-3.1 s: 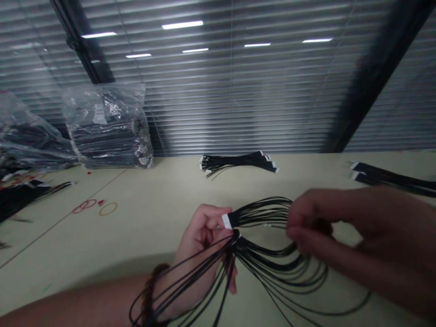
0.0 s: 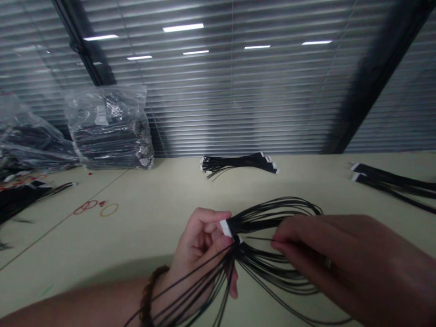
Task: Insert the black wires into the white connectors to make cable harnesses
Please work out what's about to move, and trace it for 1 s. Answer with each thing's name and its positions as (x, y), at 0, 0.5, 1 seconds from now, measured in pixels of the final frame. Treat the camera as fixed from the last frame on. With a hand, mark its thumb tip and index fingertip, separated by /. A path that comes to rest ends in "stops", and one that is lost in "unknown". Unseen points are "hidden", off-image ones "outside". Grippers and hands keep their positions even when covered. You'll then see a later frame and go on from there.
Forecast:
black wire harness with white connectors: (238, 244) (243, 251) (243, 253)
left hand: (227, 234)/(226, 219) (231, 245)/(230, 228) (231, 246)/(231, 229)

